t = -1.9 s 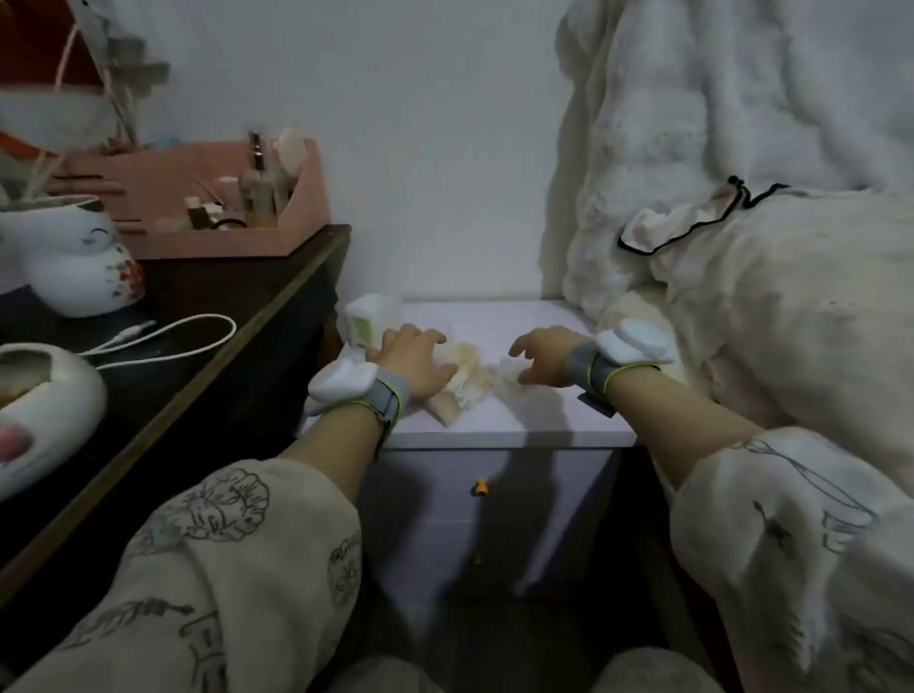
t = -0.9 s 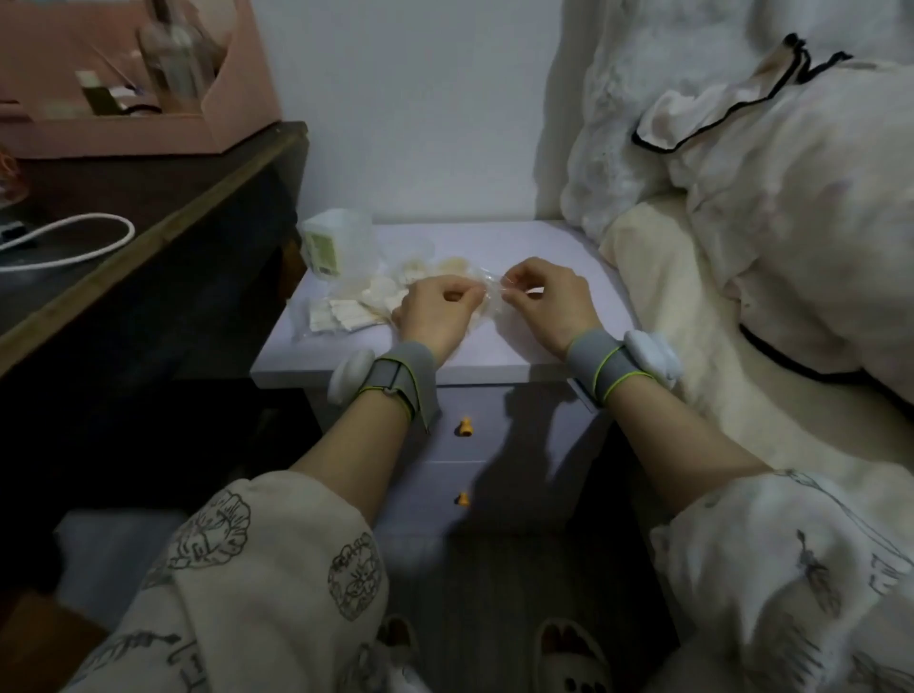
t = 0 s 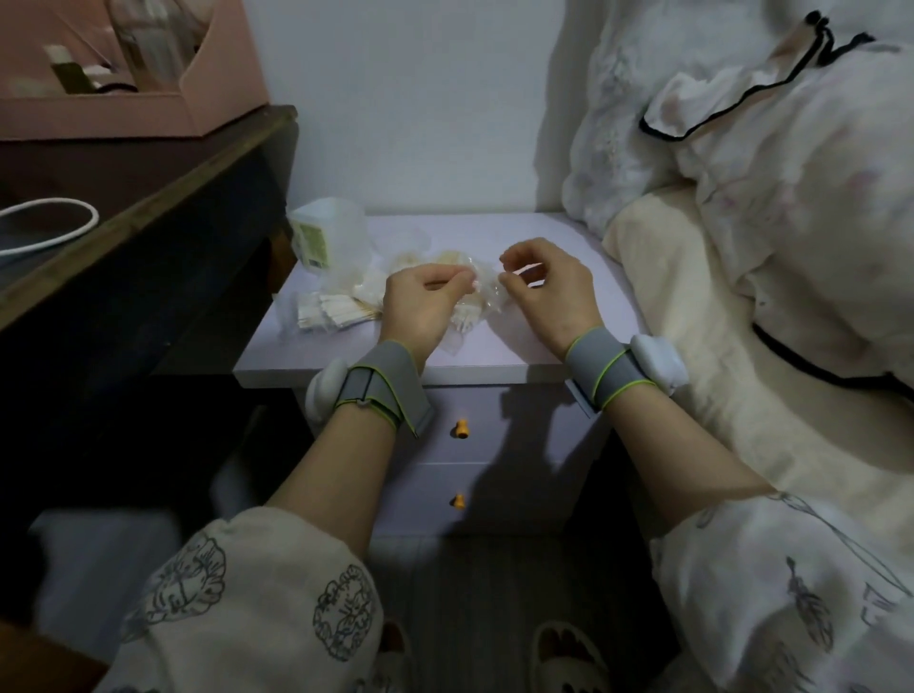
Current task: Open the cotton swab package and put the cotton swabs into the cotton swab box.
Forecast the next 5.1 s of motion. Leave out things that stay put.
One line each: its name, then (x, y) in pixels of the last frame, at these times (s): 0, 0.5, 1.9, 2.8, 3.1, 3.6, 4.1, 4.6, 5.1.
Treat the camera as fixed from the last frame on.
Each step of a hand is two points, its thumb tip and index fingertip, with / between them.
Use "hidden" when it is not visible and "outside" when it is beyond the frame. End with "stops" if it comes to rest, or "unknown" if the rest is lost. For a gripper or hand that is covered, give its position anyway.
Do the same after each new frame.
clear plastic swab packet: (483, 283) (478, 281) (489, 258) (475, 251) (478, 258) (503, 268) (506, 267) (509, 260) (524, 259)
bunch of wooden cotton swabs: hidden hidden (487, 265) (479, 242) (482, 258) (518, 266) (542, 268) (601, 243) (609, 193)
left hand: (469, 274)/(471, 272) (476, 276)/(474, 280) (456, 250)/(461, 252) (433, 249)/(460, 240) (438, 255)/(467, 247) (484, 245)/(491, 263) (489, 253)/(500, 256) (482, 246)/(485, 260) (508, 233)/(487, 239)
right hand: (504, 273)/(497, 265) (485, 284)/(483, 289) (527, 251)/(540, 245) (499, 263)/(499, 265) (505, 248)/(523, 250) (540, 247)/(534, 281) (547, 231)/(536, 276) (603, 223)/(584, 258) (632, 196)/(603, 240)

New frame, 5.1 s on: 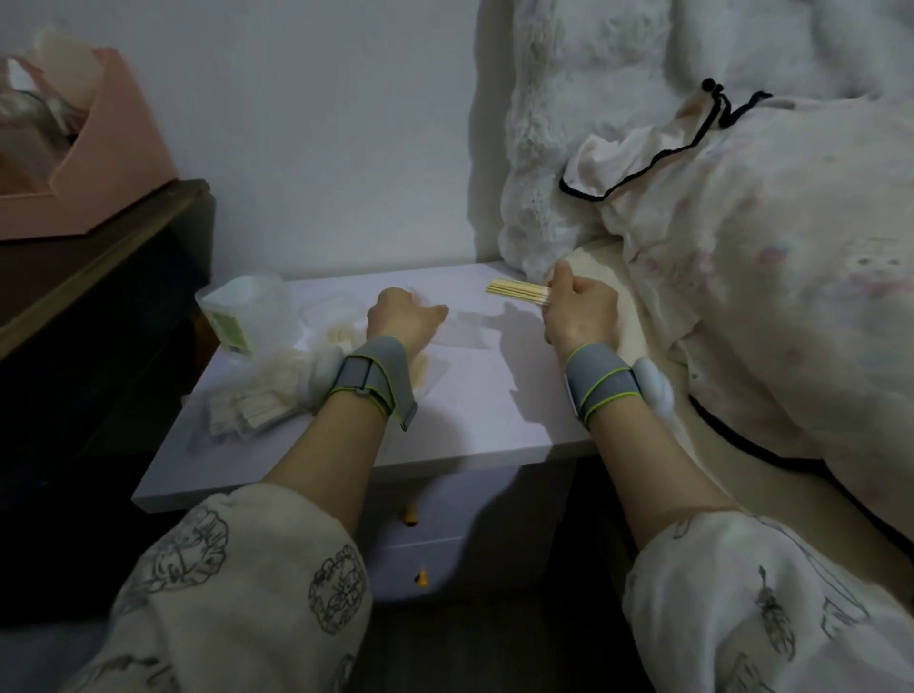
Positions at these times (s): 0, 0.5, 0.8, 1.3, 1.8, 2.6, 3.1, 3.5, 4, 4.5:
translucent swab box with green label: (249, 314) (255, 303) (259, 297) (307, 241) (475, 278) (523, 339) (497, 323) stops
clear plastic swab packet: (460, 329) hidden hidden hidden hidden hidden (424, 319) stops
bunch of wooden cotton swabs: (520, 291) (397, 282) (347, 282) (344, 244) (478, 318) (499, 391) (499, 391) (499, 391) (499, 391) hidden
clear plastic swab packet: hidden hidden hidden hidden hidden hidden hidden (427, 349) (434, 362) (434, 368)
left hand: (441, 303)/(423, 307) (296, 283)/(244, 226) (295, 320)/(235, 284) (320, 288)/(277, 191) (459, 331)/(456, 189) (481, 360)/(501, 256) (430, 372)/(413, 340) (433, 361)/(420, 343) (405, 380)/(426, 400) (422, 381)/(425, 382)
right hand: (561, 260)/(538, 305) (461, 246)/(443, 282) (423, 248)/(404, 278) (431, 216)/(410, 250) (519, 243)/(526, 288) (574, 330)/(566, 335) (560, 345)/(568, 343) (535, 337)/(543, 345) (542, 355)/(550, 345) (452, 364)/(449, 375)

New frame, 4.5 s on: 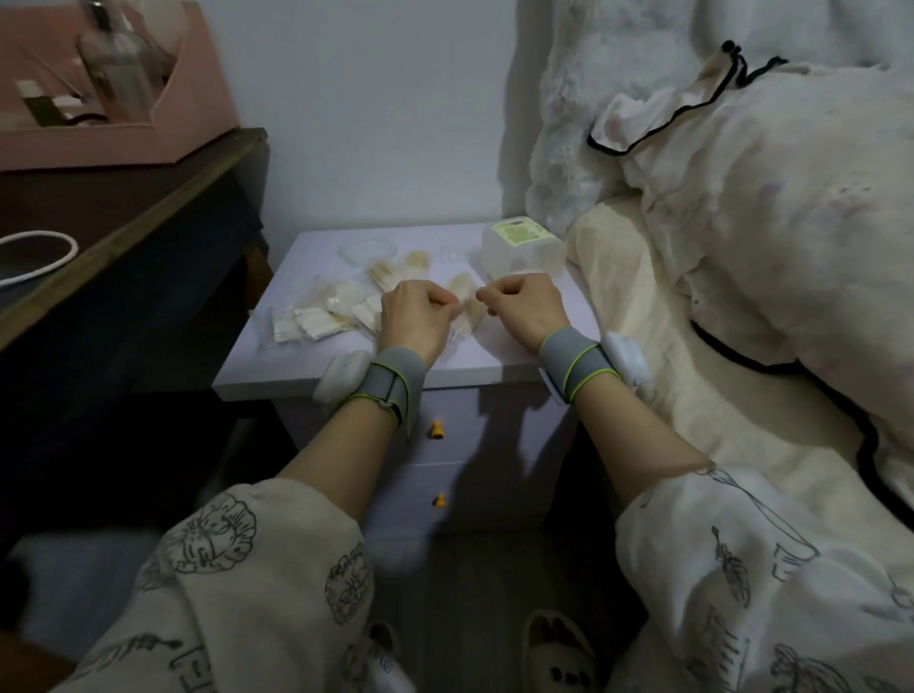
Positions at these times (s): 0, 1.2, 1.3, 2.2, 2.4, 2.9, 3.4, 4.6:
left hand: (455, 304)/(457, 307) (458, 300)/(463, 307) (458, 301)/(464, 308) (453, 298)/(457, 301) (458, 299)/(464, 299) (469, 304)/(469, 299) (443, 275)/(447, 276) (422, 269)/(433, 261)
right hand: (482, 290)/(477, 303) (475, 294)/(471, 306) (474, 296)/(470, 306) (473, 294)/(471, 304) (475, 292)/(474, 301) (478, 296)/(483, 305) (476, 297)/(478, 303) (482, 269)/(490, 274)

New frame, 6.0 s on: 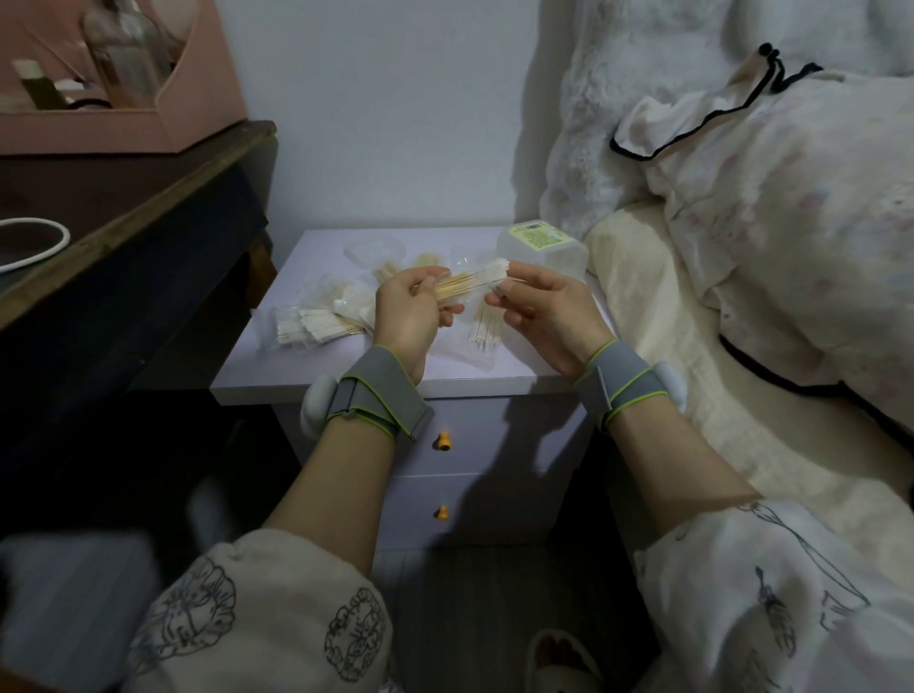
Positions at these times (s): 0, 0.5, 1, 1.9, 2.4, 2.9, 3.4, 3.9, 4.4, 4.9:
translucent swab box with green label: (541, 250) (541, 250) (541, 250) (541, 250) (549, 238) (558, 230) (564, 254) (556, 259) stops
clear plastic swab packet: (468, 281) (474, 287) (498, 283) hidden hidden hidden hidden hidden hidden hidden
bunch of wooden cotton swabs: (468, 281) (480, 290) (514, 284) (569, 279) (560, 269) (568, 263) (563, 286) hidden hidden hidden
bunch of wooden cotton swabs: (484, 329) (484, 329) (484, 329) (484, 329) (484, 329) (484, 329) (484, 329) (484, 329) (480, 317) (468, 302)
left hand: (422, 280)/(444, 276) (440, 276)/(467, 274) (468, 266)/(493, 262) (537, 231)/(507, 202) (558, 219)/(531, 210) (572, 207)/(545, 206) (572, 250)/(541, 221) (472, 318)/(495, 315) (476, 350)/(479, 347) (476, 326)/(487, 322)
right hand: (497, 287)/(492, 268) (487, 275)/(492, 286) (532, 246)/(523, 286) (613, 250)/(599, 275) (600, 232)/(597, 260) (627, 204)/(617, 215) (617, 252)/(602, 255) (553, 283)/(536, 299) (517, 325)/(504, 338) (510, 321)/(509, 334)

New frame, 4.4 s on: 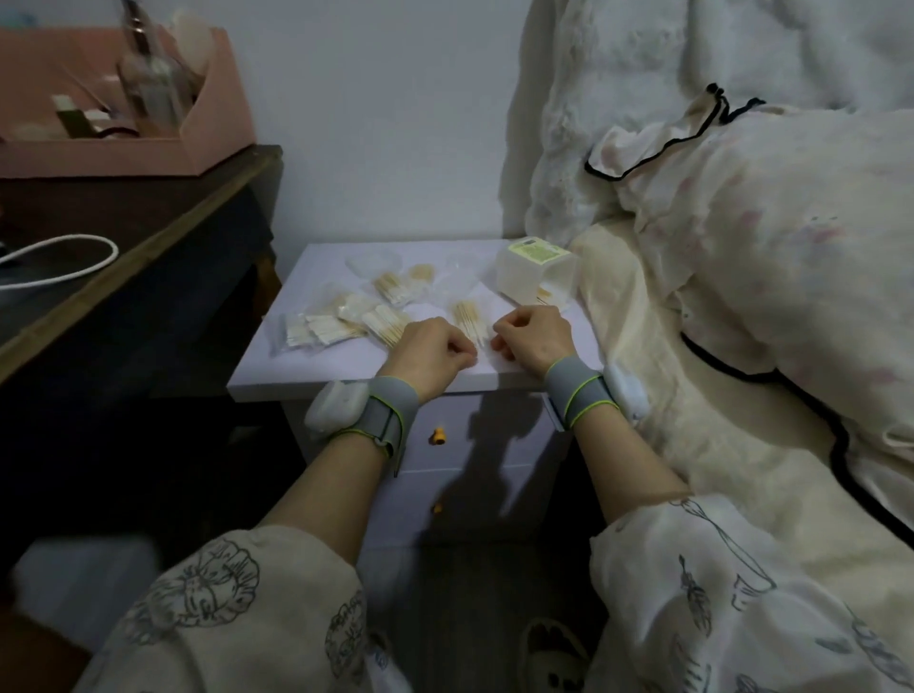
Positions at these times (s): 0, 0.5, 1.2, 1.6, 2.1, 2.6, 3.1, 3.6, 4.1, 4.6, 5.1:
clear plastic swab packet: (473, 326) (476, 319) (490, 315) (493, 316) (507, 303) (489, 310) (485, 304) (485, 312) (498, 310) (498, 306) (463, 296)
bunch of wooden cotton swabs: (471, 323) (460, 309) (479, 313) (491, 315) (504, 307) (484, 308) (484, 304) (485, 313) (506, 308) (511, 307) (557, 293)
left hand: (467, 351)/(470, 348) (467, 329)/(478, 325) (474, 323)/(471, 311) (475, 296)/(471, 288) (482, 278)/(446, 270) (469, 292)/(466, 289) (449, 289)/(471, 289) (455, 293)/(477, 299) (487, 288)/(492, 294) (474, 289)/(498, 286) (435, 303)/(441, 295)
right hand: (504, 328)/(492, 339) (497, 324)/(497, 335) (505, 332)/(506, 337) (525, 309)/(527, 318) (533, 279)/(549, 286) (519, 305)/(537, 295) (506, 312)/(505, 309) (500, 312)/(511, 312) (518, 270)/(520, 310) (530, 273)/(541, 312) (579, 270)/(567, 311)

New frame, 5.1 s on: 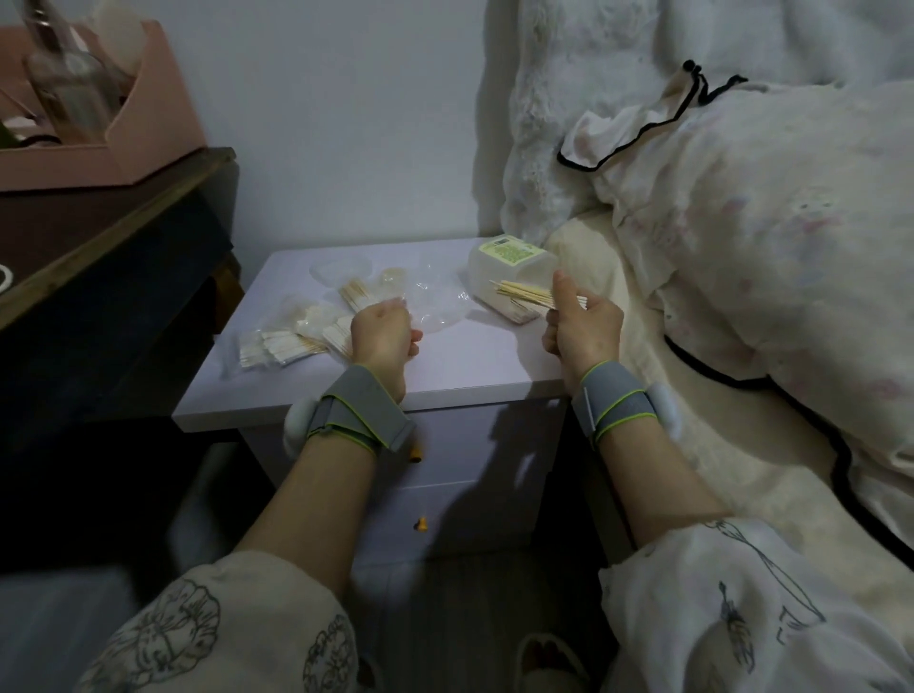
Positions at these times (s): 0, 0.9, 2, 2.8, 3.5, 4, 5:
translucent swab box with green label: (511, 276) (519, 261) (517, 257) (516, 275) stops
clear packet of cotton swabs: (356, 293) (356, 293) (356, 293) (356, 293) (355, 280) (354, 271) (419, 311)
left hand: (401, 313)/(408, 303) (535, 262)/(498, 228) (529, 242)/(487, 193) (481, 263)/(471, 231) (364, 298)/(369, 285) (339, 266)/(359, 268) (412, 322)/(411, 327)
right hand: (552, 271)/(540, 317) (577, 251)/(565, 283) (592, 231)/(561, 246) (581, 238)/(558, 237) (414, 282)/(391, 265) (413, 280)/(410, 287) (426, 326)/(425, 331)

